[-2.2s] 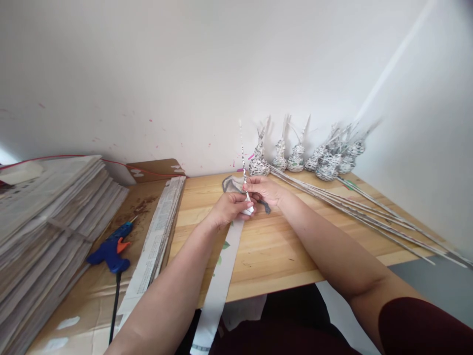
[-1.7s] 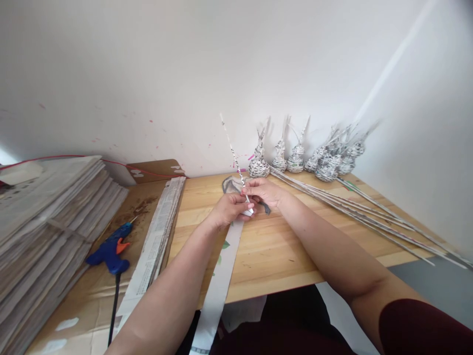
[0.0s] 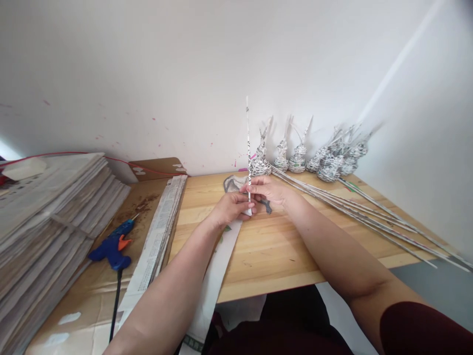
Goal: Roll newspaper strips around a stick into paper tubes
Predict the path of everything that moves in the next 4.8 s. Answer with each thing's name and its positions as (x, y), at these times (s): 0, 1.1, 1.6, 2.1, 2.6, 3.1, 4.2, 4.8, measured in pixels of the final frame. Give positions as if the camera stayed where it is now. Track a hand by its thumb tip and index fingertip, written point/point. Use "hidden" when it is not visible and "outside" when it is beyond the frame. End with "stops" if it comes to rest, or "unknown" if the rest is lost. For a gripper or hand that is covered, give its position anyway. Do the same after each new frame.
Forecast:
newspaper strip partly rolled into a tube: (250, 197) (251, 197) (253, 197) (253, 196) (250, 196) (251, 193) (252, 195) (246, 182)
left hand: (258, 204)/(257, 207) (257, 206)/(258, 208) (259, 209)/(261, 210) (260, 208)/(262, 208) (257, 204)/(259, 206) (257, 206)/(260, 205) (257, 206)/(260, 205) (252, 194)/(250, 181)
right hand: (245, 189)/(245, 192) (250, 174)/(248, 183) (253, 178)/(252, 184) (251, 175)/(253, 183) (247, 186)/(244, 192) (248, 187)/(246, 191) (249, 189)/(247, 193) (243, 192)/(241, 188)

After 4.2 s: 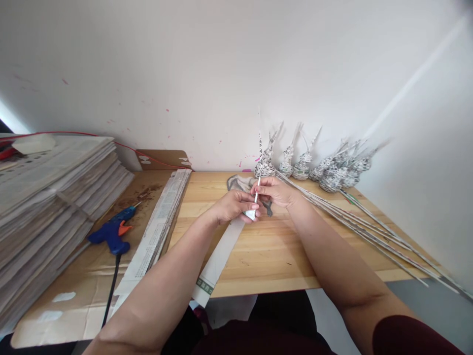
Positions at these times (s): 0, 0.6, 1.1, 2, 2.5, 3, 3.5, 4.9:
newspaper strip partly rolled into a tube: (256, 195) (252, 182) (258, 180) (282, 183) (276, 186) (278, 186) (276, 188) (259, 197)
left hand: (262, 207)/(263, 206) (257, 194)/(255, 182) (253, 199)/(253, 176) (249, 186)/(249, 183) (252, 191)/(253, 191) (250, 190)/(249, 191) (256, 189)/(256, 189) (254, 194)/(252, 189)
right hand: (254, 189)/(252, 193) (249, 191)/(246, 188) (247, 193)/(249, 193) (270, 180)/(274, 183) (262, 185)/(264, 187) (263, 185)/(265, 186) (260, 187)/(261, 188) (257, 196)/(254, 195)

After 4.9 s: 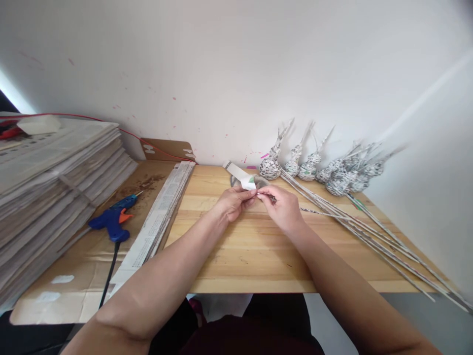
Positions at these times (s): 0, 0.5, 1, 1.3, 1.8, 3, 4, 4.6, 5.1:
left hand: (258, 192)/(256, 187) (255, 190)/(254, 187) (254, 189)/(254, 186) (253, 187)/(253, 186) (251, 184)/(250, 184) (252, 193)/(249, 187) (245, 190)/(247, 189) (253, 192)/(251, 188) (254, 191)/(252, 188)
right hand: (261, 194)/(257, 193) (260, 196)/(257, 193) (262, 193)/(258, 194) (262, 193)/(258, 196) (256, 191)/(253, 190) stops

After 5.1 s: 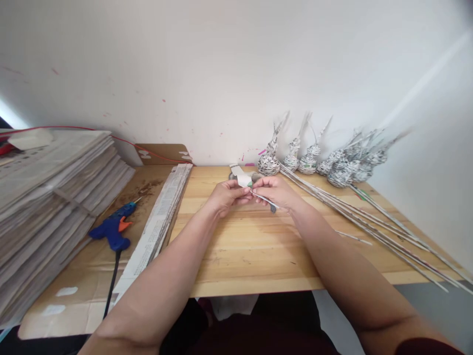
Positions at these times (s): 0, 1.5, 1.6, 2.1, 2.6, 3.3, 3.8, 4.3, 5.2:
newspaper strip partly rolled into a tube: (262, 197) (253, 192) (253, 192) (254, 192) (254, 191) (255, 191) (254, 191) (253, 191) (250, 188)
left hand: (252, 189)/(250, 187) (251, 184)/(247, 182) (250, 184)/(247, 182) (252, 185)/(248, 184) (252, 184)/(247, 183) (245, 185)/(242, 184) (245, 182)/(236, 180) (251, 184)/(247, 185) (245, 177)/(241, 180)

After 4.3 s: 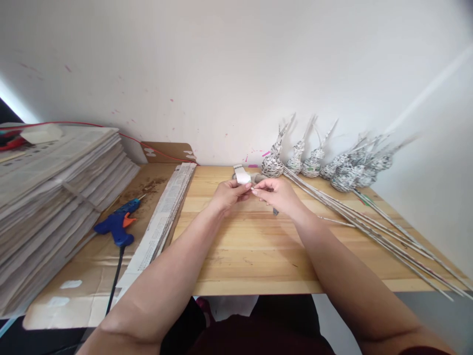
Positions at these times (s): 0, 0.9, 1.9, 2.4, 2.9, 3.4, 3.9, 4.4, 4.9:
left hand: (255, 185)/(251, 186) (249, 178)/(245, 181) (247, 180)/(245, 179) (248, 180)/(242, 181) (256, 186)/(249, 187) (246, 180)/(239, 184) (252, 183)/(247, 187) (255, 186)/(250, 189) (258, 190)/(254, 189)
right hand: (253, 191)/(254, 192) (254, 188)/(255, 191) (253, 189)/(251, 190) (252, 192)/(252, 192) (254, 192)/(250, 194) (259, 190)/(256, 191) (257, 192)/(256, 198) (255, 194)/(258, 200) (262, 186)/(264, 181)

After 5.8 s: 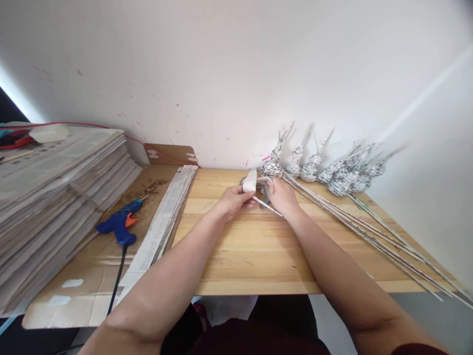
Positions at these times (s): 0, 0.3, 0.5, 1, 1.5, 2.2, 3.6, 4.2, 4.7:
newspaper strip partly rolled into a tube: (262, 203) (257, 196) (254, 192) (253, 192) (253, 194) (254, 195) (251, 196) stops
left hand: (259, 192)/(255, 194) (252, 186)/(248, 188) (247, 184)/(245, 186) (243, 183)/(244, 183) (244, 183)/(245, 182) (243, 182)/(244, 183) (240, 181)/(241, 181) stops
right hand: (268, 182)/(267, 185) (258, 188)/(262, 183) (253, 195)/(252, 192) (252, 193)/(253, 194) (253, 195)/(254, 195) (252, 197)/(254, 198) (251, 198)/(253, 206) stops

